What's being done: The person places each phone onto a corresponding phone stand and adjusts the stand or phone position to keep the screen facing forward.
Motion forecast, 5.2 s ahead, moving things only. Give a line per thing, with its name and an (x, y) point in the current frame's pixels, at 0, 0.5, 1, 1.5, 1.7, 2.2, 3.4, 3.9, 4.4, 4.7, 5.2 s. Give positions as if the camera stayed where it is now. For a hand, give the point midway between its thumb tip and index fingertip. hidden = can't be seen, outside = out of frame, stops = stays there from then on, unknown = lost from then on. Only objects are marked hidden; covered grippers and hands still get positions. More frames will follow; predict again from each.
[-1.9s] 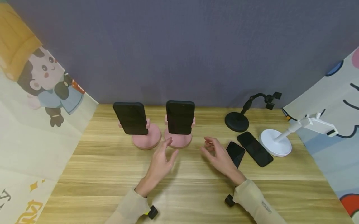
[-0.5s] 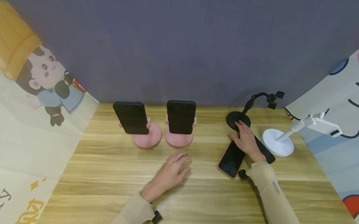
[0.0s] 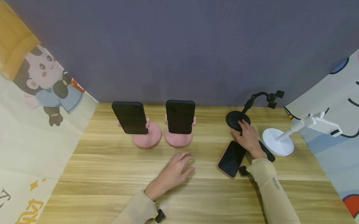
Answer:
black phone stand: (241, 117) (232, 118) (225, 122) (218, 127) (215, 128) (213, 130) (212, 132) stops
left hand: (196, 165) (204, 163) (208, 161) (209, 156) (208, 154) (209, 151) stops
right hand: (238, 126) (229, 130) (219, 137) (211, 140) (209, 142) (207, 145) (223, 123) (221, 119) stops

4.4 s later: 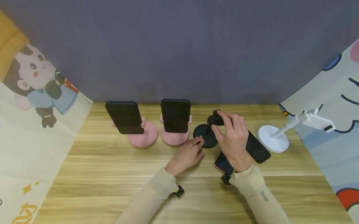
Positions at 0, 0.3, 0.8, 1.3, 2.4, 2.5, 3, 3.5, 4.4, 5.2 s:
phone in pink case: (223, 162) (223, 162) (223, 162) (223, 162) (223, 162) (223, 162) (223, 162) (223, 162) (229, 160) (230, 159)
right hand: (218, 117) (218, 116) (217, 117) (223, 120) (231, 139) (230, 140) (233, 143) (232, 144) (229, 144) (226, 142)

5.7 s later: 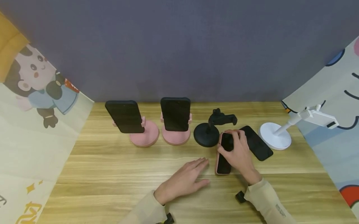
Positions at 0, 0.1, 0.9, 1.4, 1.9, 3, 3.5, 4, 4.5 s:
phone in pink case: (225, 154) (223, 154) (216, 152) (215, 151) (213, 151) (204, 151) (197, 155) stops
left hand: (211, 172) (212, 171) (214, 167) (208, 167) (208, 162) unknown
right hand: (224, 139) (224, 140) (219, 147) (218, 146) (220, 144) (224, 139) (212, 149) (200, 154) (197, 151)

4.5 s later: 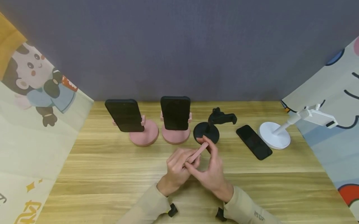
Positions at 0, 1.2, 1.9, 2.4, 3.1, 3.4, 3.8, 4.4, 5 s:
phone in pink case: (197, 154) (209, 145) (210, 144) (212, 145) (220, 145) (222, 143) (226, 140) (229, 136) (231, 131)
left hand: (199, 154) (200, 155) (200, 156) (201, 157) (207, 155) (208, 146) (211, 134) (216, 123) (216, 122)
right hand: (197, 150) (213, 135) (212, 137) (214, 139) (223, 139) (226, 137) (229, 134) (233, 129) (235, 124)

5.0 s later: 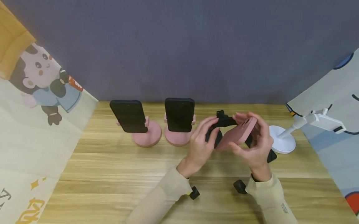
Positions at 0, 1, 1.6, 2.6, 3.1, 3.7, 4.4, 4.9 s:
phone in pink case: (236, 134) (234, 124) (232, 123) (233, 119) stops
right hand: (241, 127) (235, 115) (233, 111) (236, 106) (236, 106) (234, 105) (243, 109) (243, 118)

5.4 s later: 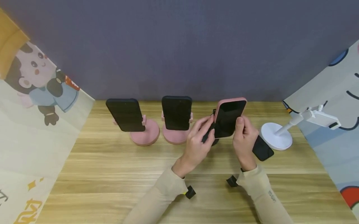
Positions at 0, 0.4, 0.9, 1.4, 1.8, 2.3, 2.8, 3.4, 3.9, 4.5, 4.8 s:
black phone stand: (210, 129) (212, 136) (213, 140) (213, 139) (213, 140) (212, 138) (206, 130) stops
black phone: (262, 148) (262, 148) (262, 148) (262, 148) (262, 148) (262, 148) (262, 148) (262, 148) (257, 142) (255, 143) (253, 146)
left hand: (216, 124) (214, 122) (212, 121) (212, 120) (212, 120) (210, 123) (211, 134) (217, 152) (220, 159) stops
right hand: (240, 119) (239, 122) (239, 122) (238, 122) (238, 121) (237, 117) (233, 128) (231, 139) (242, 137) (241, 148) (240, 152)

